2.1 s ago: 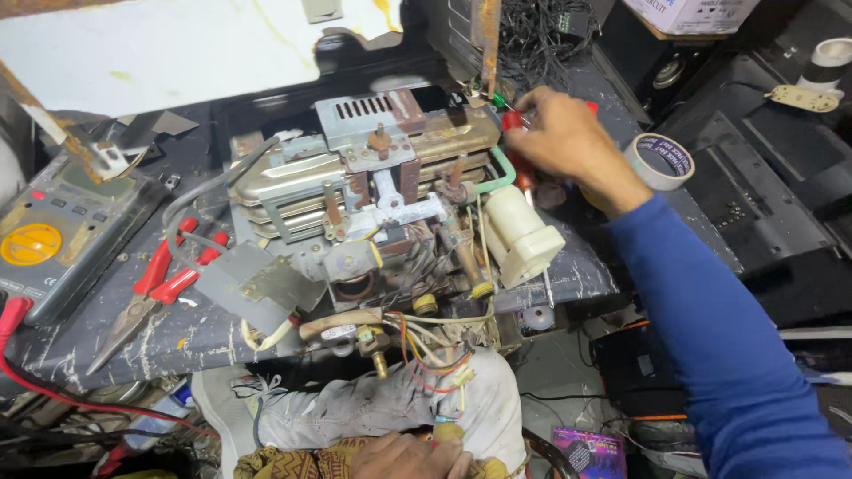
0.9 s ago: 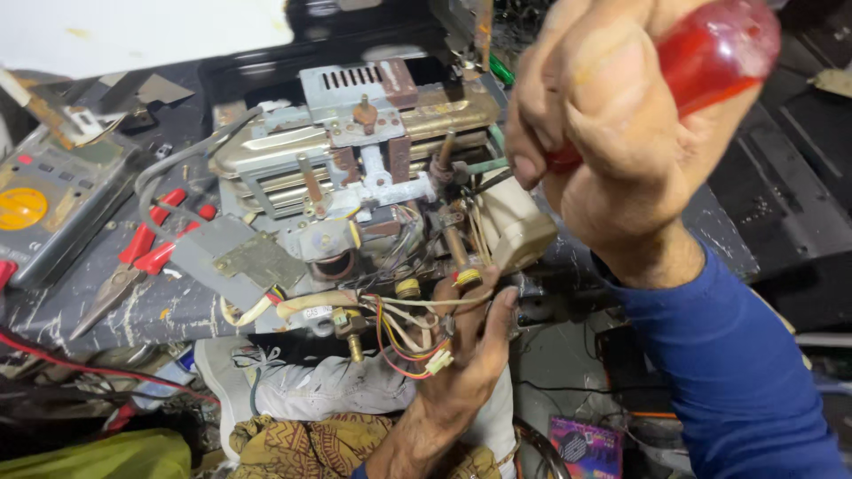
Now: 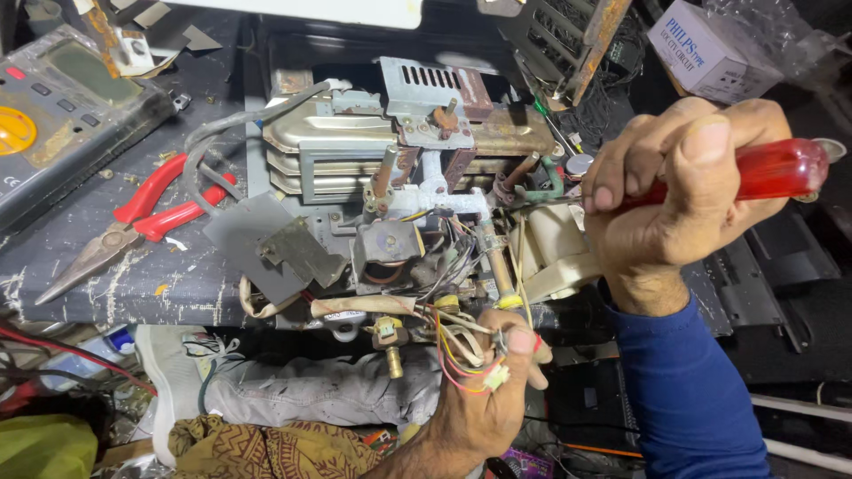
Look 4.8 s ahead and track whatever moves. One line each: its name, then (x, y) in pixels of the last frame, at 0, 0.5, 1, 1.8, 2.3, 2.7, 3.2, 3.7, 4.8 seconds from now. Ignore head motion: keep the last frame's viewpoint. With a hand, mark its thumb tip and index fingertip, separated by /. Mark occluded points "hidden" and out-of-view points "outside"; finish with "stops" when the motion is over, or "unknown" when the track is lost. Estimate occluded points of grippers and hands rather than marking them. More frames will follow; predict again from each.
red-handled screwdriver: (692, 180) (699, 241) (675, 223) (687, 206) (791, 221) (639, 240) (592, 231) (593, 231) (567, 220)
bundle of cream and colored wires: (459, 339) (474, 357) (484, 362) (473, 351) (449, 340) (449, 333) (448, 234) (417, 152) (431, 231)
left hand: (528, 338)/(531, 347) (537, 363)/(518, 381) (529, 379)/(513, 394) (540, 407)/(507, 414) outside (341, 345)/(372, 303) (371, 245)/(343, 227) (354, 165)/(316, 143) (385, 207)/(418, 184)
right hand: (703, 138)/(687, 158) (744, 225)/(699, 218) (779, 189)/(726, 210) (730, 172)/(718, 176) outside/(828, 251) (645, 209)/(642, 218) (576, 230)/(570, 203) (596, 229)/(582, 206) (571, 219)/(562, 201)

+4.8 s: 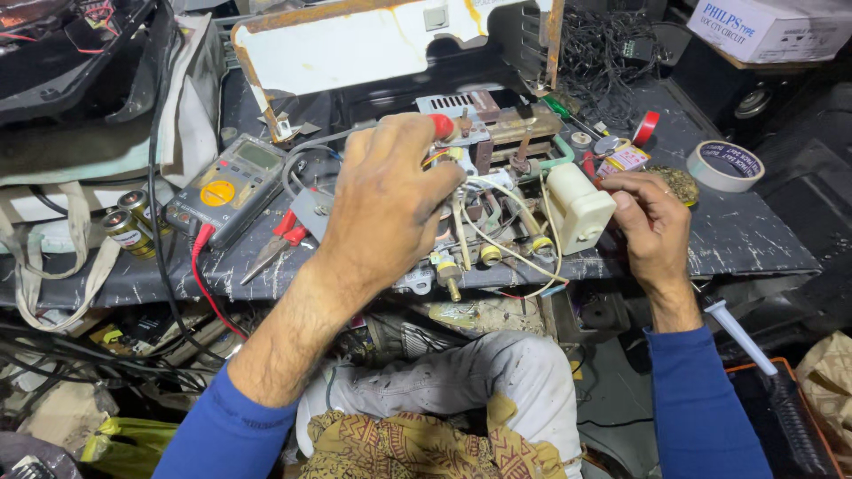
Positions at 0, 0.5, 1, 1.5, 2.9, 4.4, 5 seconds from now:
red-handled screwdriver: (602, 190) (596, 225) stops
bundle of cream and colored wires: (473, 206) (413, 226) (389, 223) (365, 227) (422, 308) (499, 283) (459, 298)
left hand: (437, 196)/(455, 172) (348, 267)/(338, 259) (238, 239)/(268, 254) (268, 282)/(259, 211) (404, 240)/(385, 210) (457, 226)/(437, 225) (439, 250)/(431, 224)
right hand: (616, 196)/(607, 184) (620, 200)/(599, 187) (583, 215)/(585, 199) (570, 240)/(580, 220) (564, 238)/(577, 218) (604, 216)/(608, 206) (486, 225)/(478, 194)

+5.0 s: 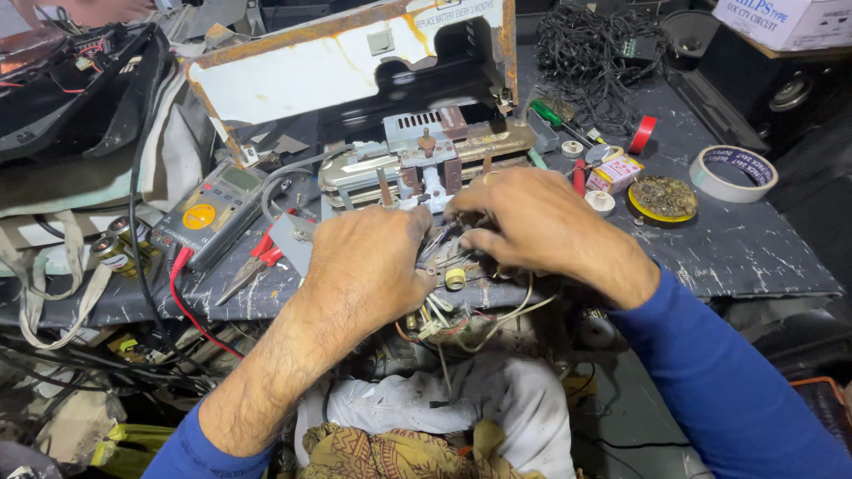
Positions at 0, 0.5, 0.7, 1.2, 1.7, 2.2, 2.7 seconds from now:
bundle of cream and colored wires: (439, 317) (455, 302) (447, 316) (424, 315) (438, 321) (435, 310) hidden
left hand: (418, 268)/(412, 241) (425, 244)/(415, 237) (414, 251)/(398, 251) (405, 249)/(379, 253) (418, 244)/(397, 250) (405, 235)/(389, 239) unknown
right hand: (468, 242)/(461, 209) (454, 234)/(451, 219) (451, 225)/(448, 220) (437, 214)/(435, 206) (609, 178)/(613, 176) (644, 308)/(627, 327) (478, 298)/(486, 281)

